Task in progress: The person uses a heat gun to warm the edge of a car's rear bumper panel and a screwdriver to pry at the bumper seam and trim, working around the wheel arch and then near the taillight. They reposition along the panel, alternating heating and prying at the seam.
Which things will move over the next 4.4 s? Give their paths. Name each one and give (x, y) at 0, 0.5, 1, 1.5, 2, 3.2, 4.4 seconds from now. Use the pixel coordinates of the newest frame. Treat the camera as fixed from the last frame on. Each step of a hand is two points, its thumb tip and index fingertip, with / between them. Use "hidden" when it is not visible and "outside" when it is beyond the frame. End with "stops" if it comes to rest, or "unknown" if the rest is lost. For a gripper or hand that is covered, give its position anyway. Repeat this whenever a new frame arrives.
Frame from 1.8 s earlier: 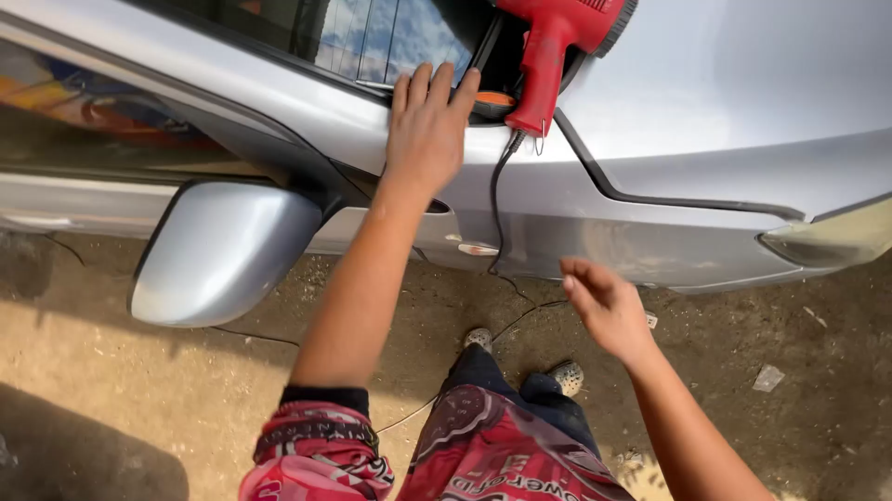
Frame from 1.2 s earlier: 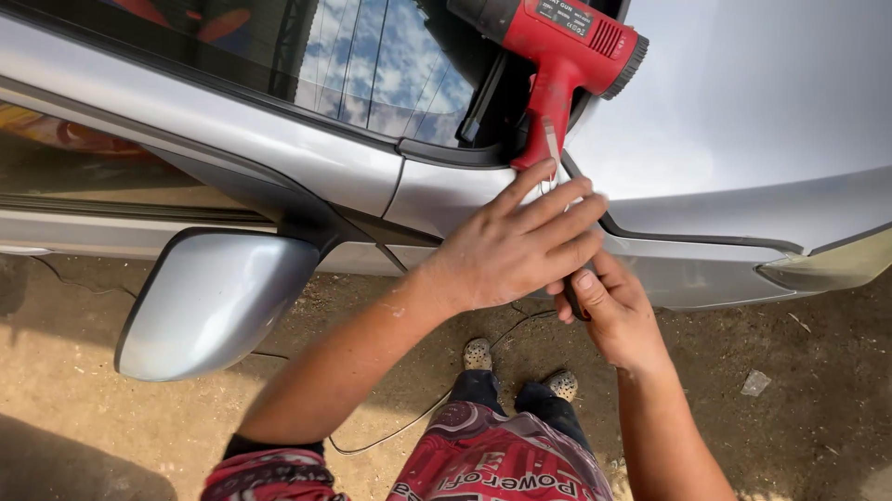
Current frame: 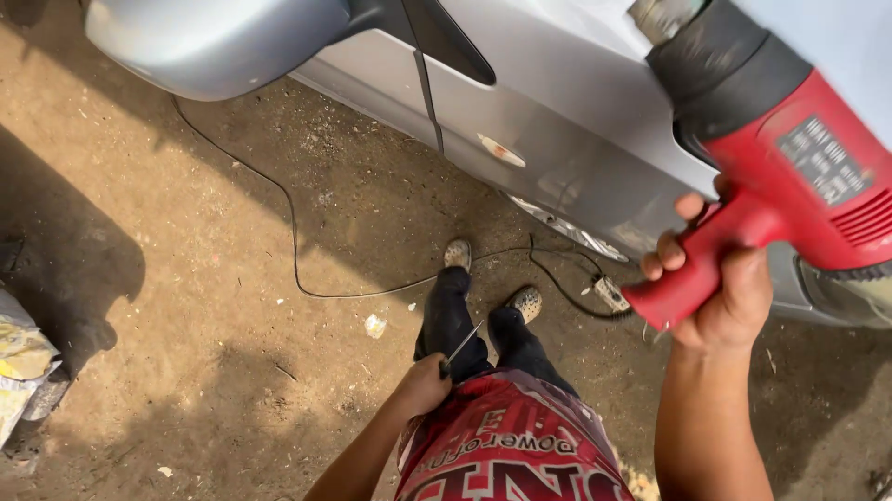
red heat gun: (794, 164) (702, 352) (773, 421) (799, 396) (736, 347) (686, 341) (713, 347)
black and orange screwdriver: (454, 355) (413, 383) (435, 402) (613, 365) (727, 311) hidden (682, 318)
left hand: (449, 376)/(445, 367) (413, 414)/(410, 410) (430, 432)/(422, 425) (606, 389)/(607, 375) (660, 386)/(685, 354) (648, 362)/(662, 334) (654, 347)/(657, 324)
right hand: (757, 259)/(730, 198) (693, 424)/(670, 361) (668, 435)/(693, 409) (659, 414)/(673, 392) (624, 381)/(650, 361) (685, 313)/(670, 303) (674, 331)/(691, 316)

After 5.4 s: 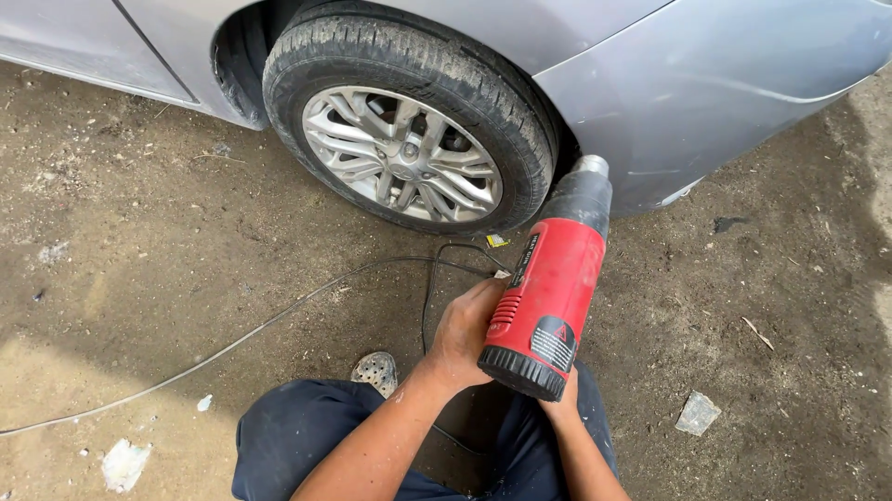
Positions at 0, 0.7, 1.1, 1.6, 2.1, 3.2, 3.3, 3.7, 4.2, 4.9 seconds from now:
red heat gun: (555, 281) (547, 274) (544, 272) (537, 262) (546, 297) (529, 273) (522, 273) (507, 340) (588, 334) (606, 358)
black and orange screwdriver: hidden hidden hidden (574, 277) (616, 229) (581, 187) (568, 176) (582, 194) (593, 191) (584, 200)
left hand: (533, 339)/(522, 293) (522, 324)/(515, 275) (524, 328)/(515, 277) (526, 320)/(508, 285) (511, 357)/(504, 306) (502, 301)/(502, 270) (499, 301)/(499, 267) (481, 369)/(482, 335) (564, 387)/(549, 349) (592, 421)/(559, 376)
right hand: (532, 359)/(541, 344) (529, 356)/(539, 341) (531, 349)/(541, 328) (572, 305)/(588, 280) (605, 228)/(610, 200) (585, 247)/(598, 234) (574, 239)/(587, 224) (588, 227)/(596, 202) (597, 231)/(608, 226) (603, 220)/(601, 197)

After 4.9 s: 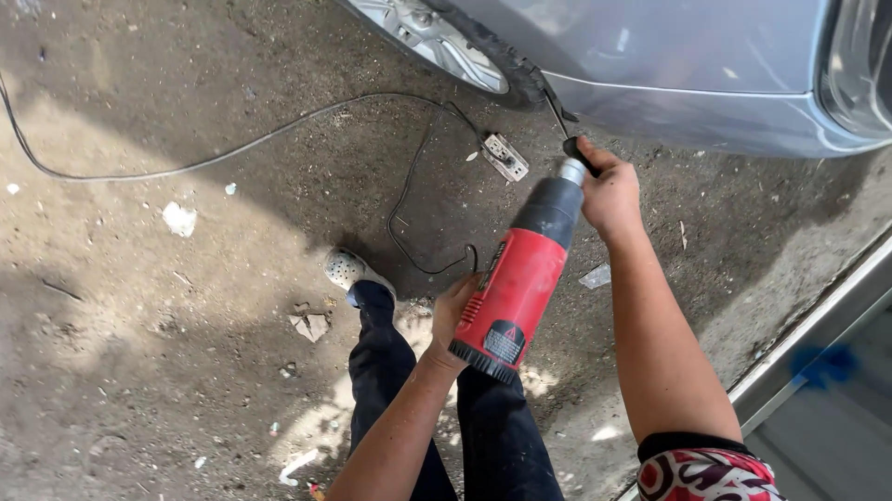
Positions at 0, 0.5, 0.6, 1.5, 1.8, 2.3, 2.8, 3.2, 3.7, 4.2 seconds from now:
red heat gun: (523, 274) (510, 263) (504, 268) (508, 255) (519, 252) (507, 250) (508, 262) (523, 244) (524, 242) (520, 236)
black and orange screwdriver: (569, 142) (574, 148) (567, 163) (648, 149) (642, 134) (638, 110) (631, 98) (672, 89) (643, 107) (611, 110)
left hand: (499, 305)/(492, 275) (510, 307)/(501, 281) (503, 310)/(496, 287) (500, 297)/(496, 276) (506, 297)/(501, 274) (506, 301)/(500, 284) (518, 311)/(510, 289) (528, 304)/(526, 286) (531, 307)/(529, 286) (538, 294)/(543, 269)
right hand: (573, 166)/(583, 143) (577, 172)/(584, 148) (571, 179)/(575, 155) (735, 147)/(678, 122) (714, 132)/(685, 112) (710, 110)/(677, 86) (719, 82)/(663, 70) (763, 79)/(713, 67) (734, 90)/(679, 79) (689, 97)/(647, 81)

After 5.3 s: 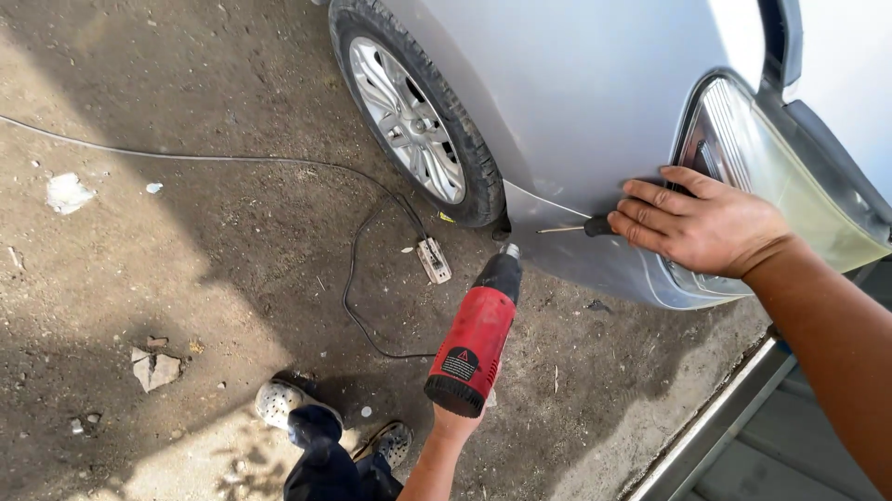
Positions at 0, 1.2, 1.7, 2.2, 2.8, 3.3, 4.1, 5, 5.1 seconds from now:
red heat gun: (481, 327) (478, 327) (480, 335) (465, 312) (475, 334) (467, 331) (464, 326) (475, 329) (478, 325)
left hand: (485, 382)/(497, 359) (487, 384)/(490, 365) (495, 382)/(488, 362) (494, 360)/(491, 365) (493, 380)/(491, 363) (484, 379)/(484, 361) (487, 371)/(477, 356) (496, 371)/(479, 355) (499, 370)/(486, 354)
right hand: (656, 228)/(606, 210) (627, 229)/(610, 212) (640, 232)/(622, 212) (651, 228)/(621, 208) (653, 227)/(627, 203) (649, 226)/(621, 206) (645, 227)/(621, 205) (645, 221)/(614, 201) (648, 217)/(619, 198)

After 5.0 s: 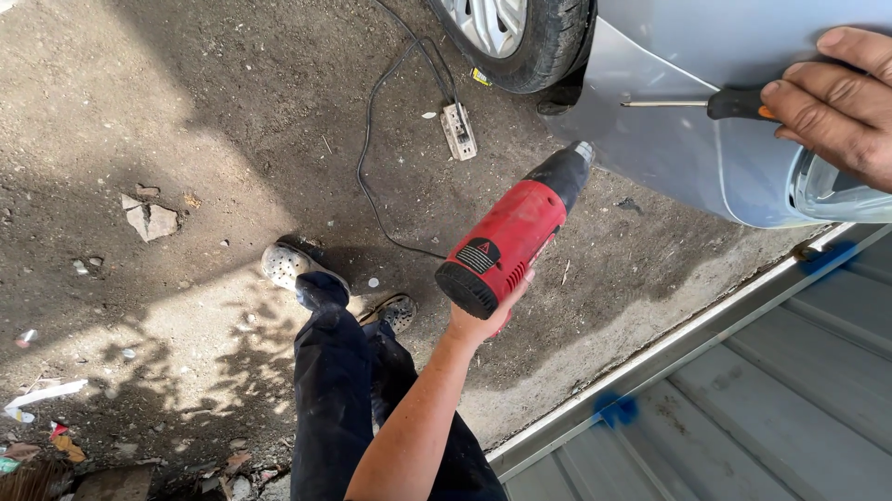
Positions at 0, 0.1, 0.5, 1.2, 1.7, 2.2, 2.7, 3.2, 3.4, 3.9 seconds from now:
red heat gun: (517, 227) (522, 223) (513, 208) (520, 208) (516, 234) (513, 219) (495, 190) (512, 224) (506, 200) (504, 218)
black and orange screwdriver: (712, 104) (715, 99) (714, 89) (714, 98) (714, 105) (721, 96) (719, 83) (721, 96) (720, 97) (701, 96)
left hand: (531, 277)/(515, 256) (535, 276)/(523, 256) (525, 262)/(520, 260) (528, 276)/(528, 252) (519, 293)/(527, 275) (516, 275)/(516, 255) (515, 251)/(510, 247) (521, 277)/(509, 259) (521, 256)/(513, 245) (517, 266)/(507, 254)
right hand: (790, 128)/(761, 90) (798, 123)/(771, 85) (799, 114)/(775, 73) (793, 115)/(776, 85) (800, 118)/(772, 90) (803, 122)/(782, 83) (794, 109)/(785, 72) (803, 108)/(783, 84) (794, 110)/(785, 92) (783, 98)/(762, 84)

